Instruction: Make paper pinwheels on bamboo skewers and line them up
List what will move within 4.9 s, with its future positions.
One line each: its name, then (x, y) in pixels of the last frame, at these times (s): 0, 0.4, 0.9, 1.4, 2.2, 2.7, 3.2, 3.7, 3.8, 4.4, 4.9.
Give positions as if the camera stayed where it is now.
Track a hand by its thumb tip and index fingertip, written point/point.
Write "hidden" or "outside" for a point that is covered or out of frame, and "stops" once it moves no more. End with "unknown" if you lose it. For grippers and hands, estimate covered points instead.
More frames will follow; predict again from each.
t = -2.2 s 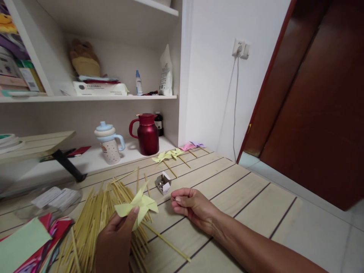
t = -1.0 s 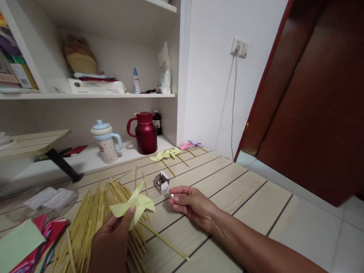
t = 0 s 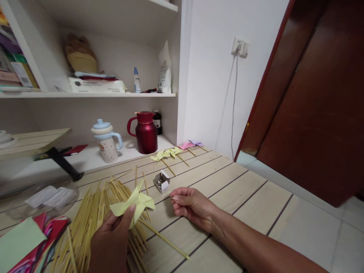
silver thumbtack: (172, 199) (172, 204) (171, 210) (170, 216) (167, 212) hidden hidden hidden hidden hidden hidden
left hand: (134, 205)/(134, 205) (135, 205)/(135, 207) (135, 206)/(134, 206) (134, 205)/(134, 206) (135, 207)/(134, 208) (137, 208)/(134, 206) (129, 206)/(128, 208) (133, 206)/(130, 210) stops
right hand: (170, 198)/(171, 197) (173, 215)/(168, 216) (175, 214)/(167, 215) (176, 215)/(169, 216) (174, 214)/(166, 215) (170, 215)/(164, 214) (164, 208)/(166, 212) (168, 248)/(166, 242) (169, 249)/(167, 244) (172, 240)/(169, 237) (168, 239)/(169, 217)

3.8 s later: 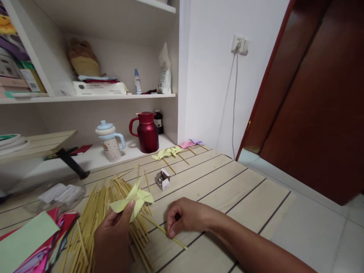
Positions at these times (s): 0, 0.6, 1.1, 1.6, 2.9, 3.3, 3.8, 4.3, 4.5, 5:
yellow paper pinwheel: (133, 199) (132, 200) (131, 200) (131, 199) (133, 200) (133, 200) (133, 200) (134, 201) (132, 201) (138, 205)
right hand: (169, 240)/(167, 236) (172, 233)/(169, 230) (168, 231)/(169, 212) (166, 218)/(167, 219) (167, 229)/(162, 226) (166, 231)/(161, 227) (167, 230)/(162, 230) (144, 208)/(142, 206) (139, 206)/(139, 204) (144, 207)/(144, 208)

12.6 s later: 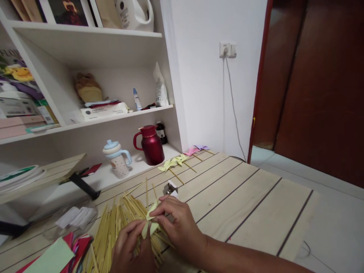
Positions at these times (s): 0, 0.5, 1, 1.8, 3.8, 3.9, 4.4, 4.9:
left hand: (144, 227)/(148, 224) (145, 219)/(145, 223) stops
right hand: (155, 216)/(150, 221) (155, 216)/(155, 195) (154, 217)/(152, 209) (154, 219)/(156, 218) (153, 223)/(155, 214) (153, 224)/(156, 213) (151, 227)/(153, 223) (151, 223)/(155, 216)

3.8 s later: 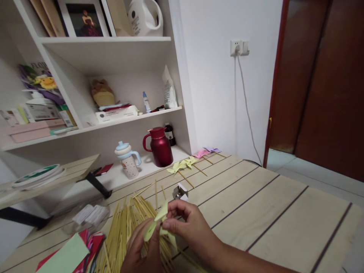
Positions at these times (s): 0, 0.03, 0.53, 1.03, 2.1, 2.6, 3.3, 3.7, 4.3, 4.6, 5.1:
yellow paper pinwheel: (160, 221) (160, 221) (159, 221) (160, 220) (162, 221) (166, 226) (163, 217) (163, 217) (164, 218) (165, 220) (162, 217)
right hand: (164, 227)/(166, 217) (164, 227)/(167, 217) (163, 231)/(164, 227) (162, 227)/(166, 219) (164, 225)/(166, 226) (164, 229)/(168, 225) (166, 221)/(169, 217) (165, 223)/(168, 218) (165, 223)/(168, 225) (166, 222)/(171, 227) (164, 220)/(167, 225)

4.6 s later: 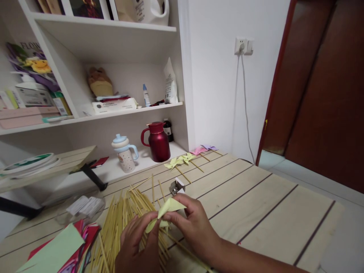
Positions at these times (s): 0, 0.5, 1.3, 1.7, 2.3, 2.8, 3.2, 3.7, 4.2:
right hand: (164, 214)/(169, 219) (162, 212)/(165, 217) (163, 212)/(168, 219) (163, 210)/(166, 210) (163, 213)/(166, 210) (164, 213)/(169, 212) (165, 212)/(170, 214) (163, 212)/(172, 216) (163, 212)/(168, 211)

